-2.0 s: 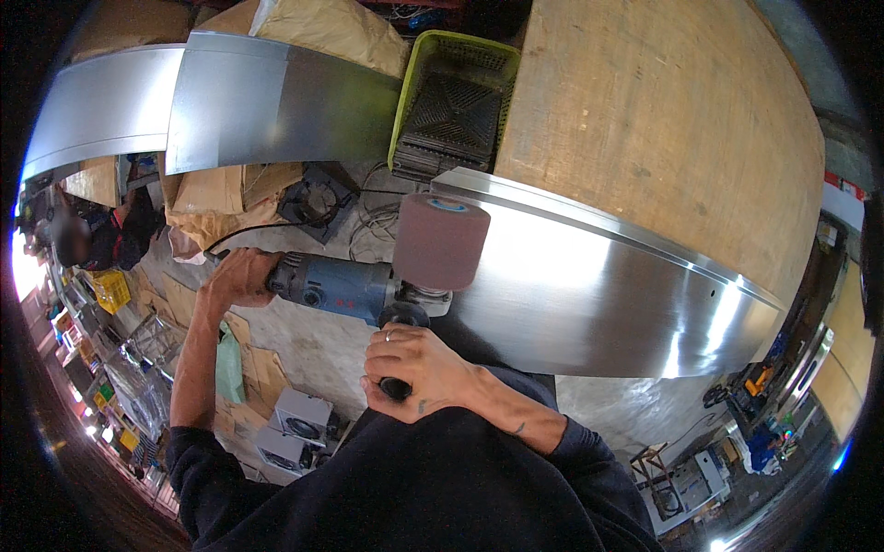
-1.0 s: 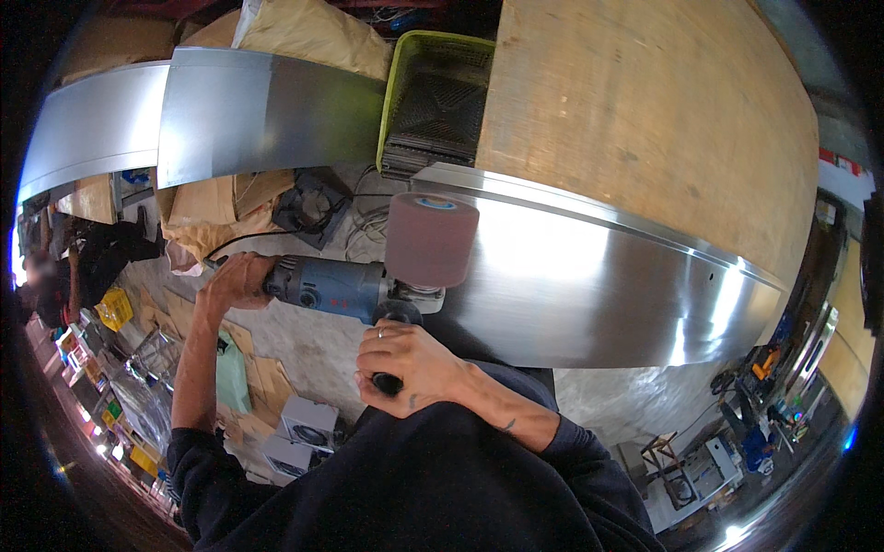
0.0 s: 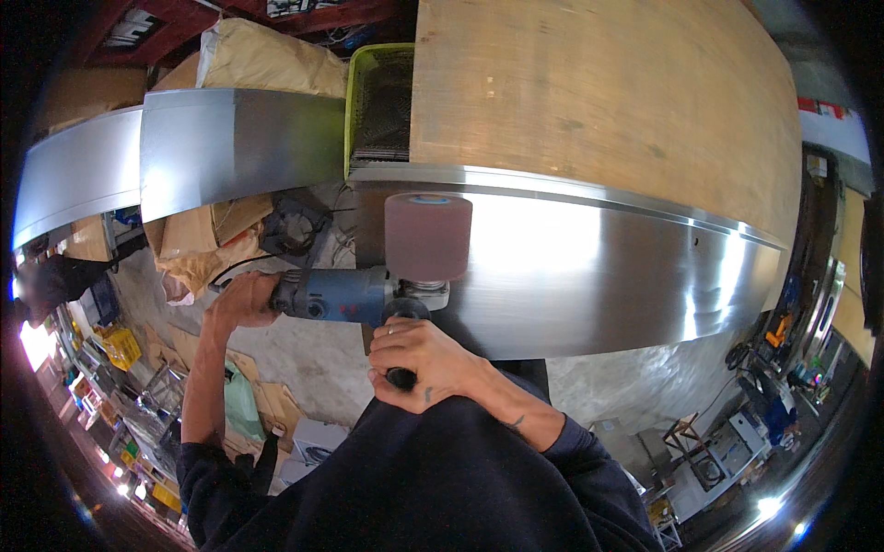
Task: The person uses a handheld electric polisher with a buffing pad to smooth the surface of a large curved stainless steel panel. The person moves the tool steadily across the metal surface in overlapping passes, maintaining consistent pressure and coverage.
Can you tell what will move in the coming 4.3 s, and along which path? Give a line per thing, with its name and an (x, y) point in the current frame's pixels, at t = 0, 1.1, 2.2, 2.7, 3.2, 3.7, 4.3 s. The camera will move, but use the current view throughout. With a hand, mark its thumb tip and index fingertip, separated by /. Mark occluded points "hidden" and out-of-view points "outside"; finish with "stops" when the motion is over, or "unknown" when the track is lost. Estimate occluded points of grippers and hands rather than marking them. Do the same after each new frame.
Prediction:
blue electric polisher with maroon buffing drum: (366, 295) (446, 298) (548, 302) (578, 304) (607, 304) (617, 302) (633, 303)
left hand: (269, 311)/(272, 286) (327, 320)/(333, 294) (424, 326)/(423, 302) (459, 331)/(458, 306) (491, 333)/(494, 304) (513, 338)/(512, 303) (542, 339)/(536, 301)
right hand: (379, 384)/(385, 374) (483, 391)/(491, 379) (601, 373)/(610, 365) (630, 369)/(640, 361) (656, 363)/(665, 358) (667, 363)/(674, 356) (681, 360)/(686, 354)

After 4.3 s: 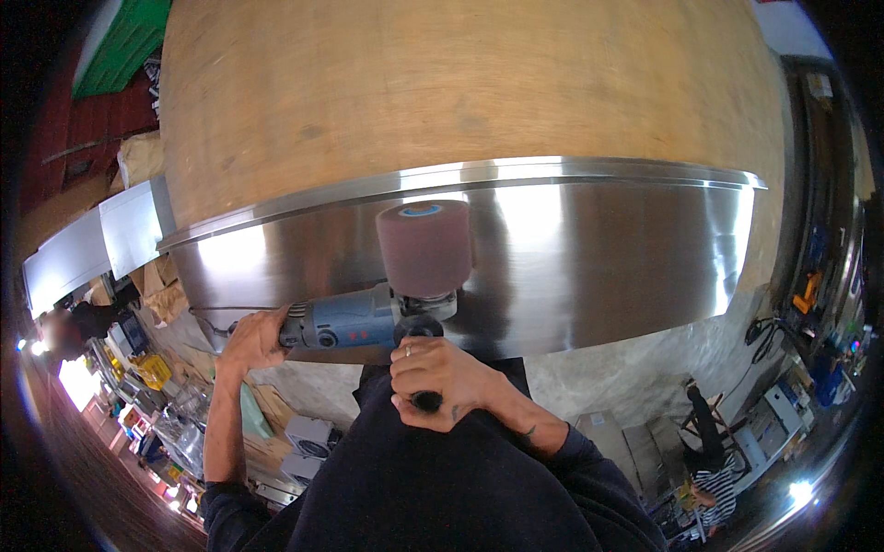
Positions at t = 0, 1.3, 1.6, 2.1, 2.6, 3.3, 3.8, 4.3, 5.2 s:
blue electric polisher with maroon buffing drum: (376, 316) (431, 316) (444, 311) (465, 310) (501, 308) (561, 298) (598, 292) (632, 288) (678, 276)
left hand: (280, 349)/(284, 314) (322, 353)/(323, 325) (326, 348)/(330, 318) (337, 351)/(338, 317) (363, 352)/(366, 314) (420, 350)/(424, 308) (462, 347)/(464, 310) (503, 340)/(500, 308) (565, 322)/(565, 285)
right hand: (400, 404)/(411, 398) (474, 401)/(491, 396) (489, 399)/(506, 392) (513, 396)/(533, 387) (560, 386)/(580, 380) (627, 364)/(645, 362) (665, 362)/(673, 353) (699, 349)/(694, 344) (736, 319)/(730, 320)

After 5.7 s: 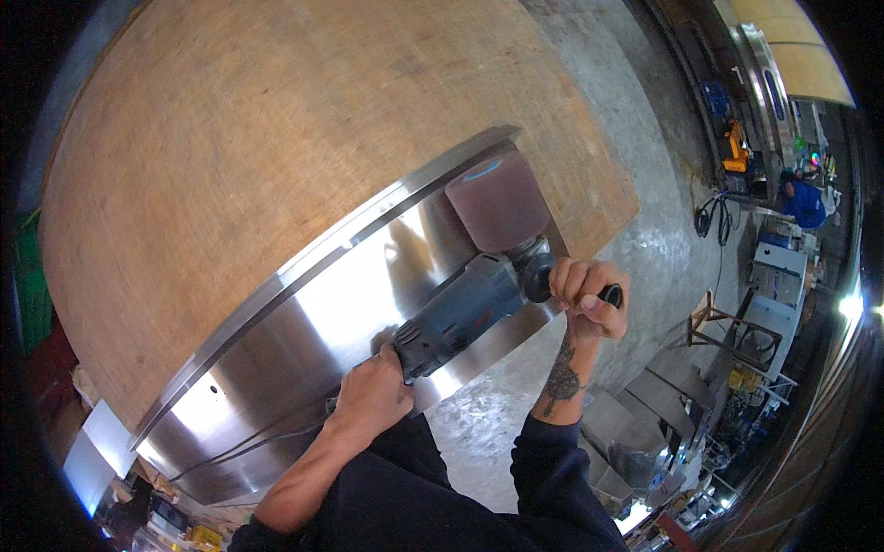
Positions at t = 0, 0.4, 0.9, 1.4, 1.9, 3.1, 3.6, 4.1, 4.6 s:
blue electric polisher with maroon buffing drum: (488, 288) (508, 275) (533, 255) (528, 386) (429, 515) outside outside outside outside
left hand: (402, 387)/(389, 367) (420, 372)/(404, 354) (442, 342)/(427, 323) (402, 424)/(389, 404) (345, 500)/(337, 481) (266, 543)/(273, 533) (221, 545)/(224, 537) (190, 550)/(188, 536) (205, 535)/(204, 525)
right hand: (590, 304)/(589, 306) (614, 288)/(609, 289) (633, 254)/(628, 260) (631, 430)/(627, 426) (495, 551)/(493, 548) outside outside outside outside

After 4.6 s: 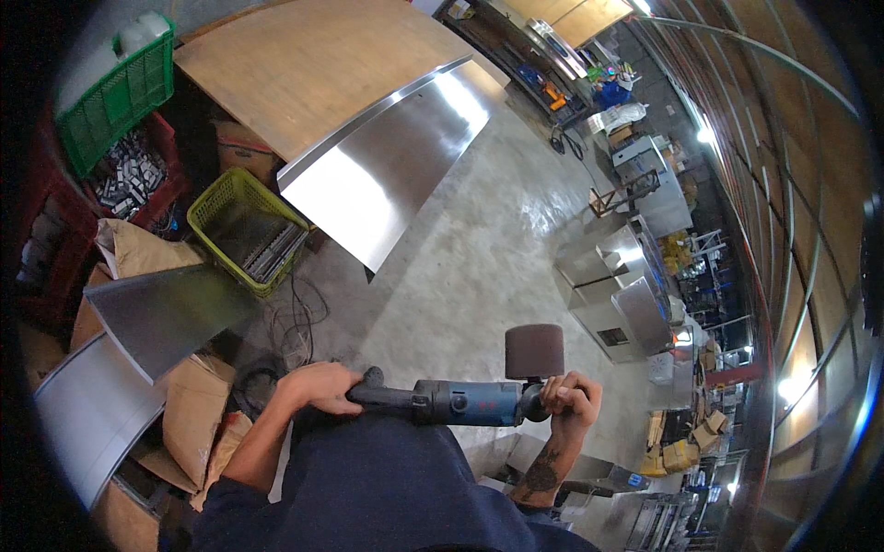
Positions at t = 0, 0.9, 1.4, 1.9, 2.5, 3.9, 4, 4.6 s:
blue electric polisher with maroon buffing drum: (497, 403) (492, 410) (498, 397) (526, 350) (497, 292) (305, 274) stops
left hand: (360, 411)/(351, 391) (395, 417)/(402, 402) (404, 405)/(410, 390) (434, 379)/(438, 366) (434, 371)/(418, 351) (268, 370)/(253, 357) stops
right hand: (565, 390)/(562, 400) (556, 400)/(555, 411) (556, 386)/(558, 398) (574, 338)/(576, 346) (564, 269)/(557, 279) (327, 228)/(337, 236) (326, 229)/(336, 237) (317, 231)/(330, 236)

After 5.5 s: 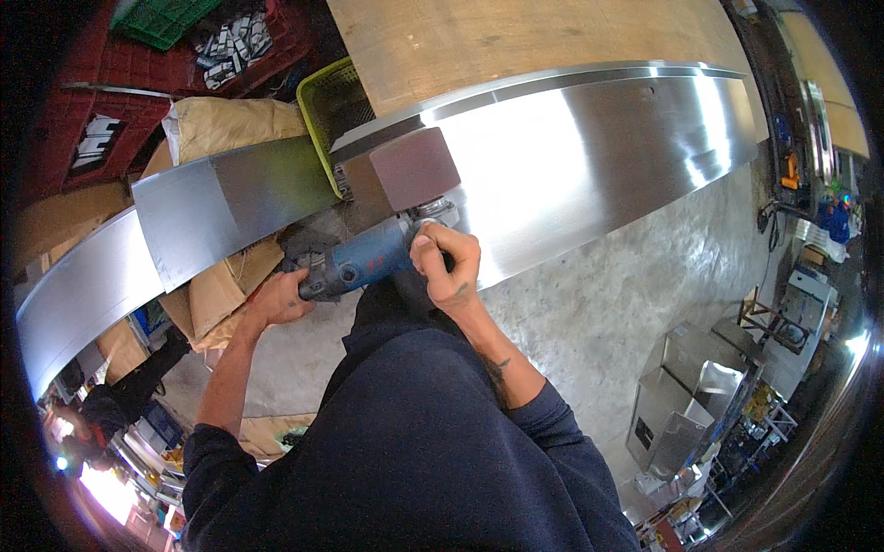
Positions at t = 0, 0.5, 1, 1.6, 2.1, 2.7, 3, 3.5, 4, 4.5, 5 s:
blue electric polisher with maroon buffing drum: (384, 250) (435, 225) (499, 205) (566, 175) (604, 166) (638, 150) (650, 147) (670, 143) (687, 137) (703, 130) (720, 126)
left hand: (310, 305)/(305, 285) (345, 281)/(339, 261) (402, 261)/(397, 238) (474, 237)/(464, 215) (514, 224)/(506, 205) (559, 199)/(552, 183) (573, 194)/(565, 177) (608, 181)/(602, 167) (637, 170)/(625, 156) (660, 153)/(649, 141) (684, 146)/(674, 133)
right hand: (418, 238)/(427, 258) (490, 195)/(487, 224) (560, 174)/(558, 198) (624, 149)/(621, 171) (659, 146)/(656, 167) (686, 137)/(685, 156) (697, 136)/(695, 153) (713, 135)/(714, 148) (726, 130)/(725, 143) (736, 125)/(738, 138) (749, 122)/(749, 132)

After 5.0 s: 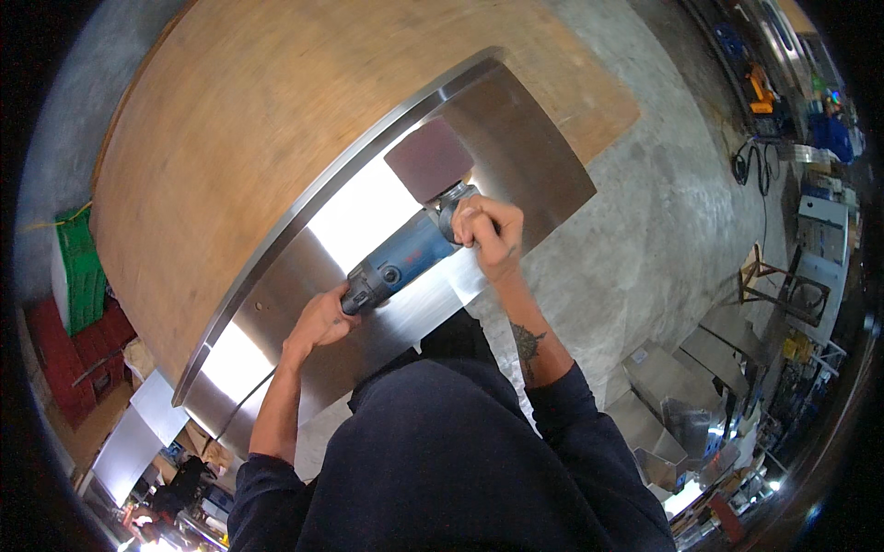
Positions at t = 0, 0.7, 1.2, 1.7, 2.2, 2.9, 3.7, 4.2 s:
blue electric polisher with maroon buffing drum: (420, 244) (506, 172) (542, 155) (548, 164) (543, 167) (541, 174) (507, 204) (469, 237)
left hand: (353, 321)/(352, 295) (434, 253)/(422, 227) (460, 236)/(454, 206) (470, 246)/(460, 215) (464, 247)/(458, 216) (459, 249)/(460, 224) (432, 276)/(435, 240) (402, 301)/(407, 268)
right hand: (467, 211)/(471, 238) (579, 127)/(574, 151) (632, 114)/(620, 134) (639, 124)/(628, 142) (635, 126)/(623, 146) (624, 128)/(616, 153) (598, 153)/(588, 178) (558, 190)/(549, 214)

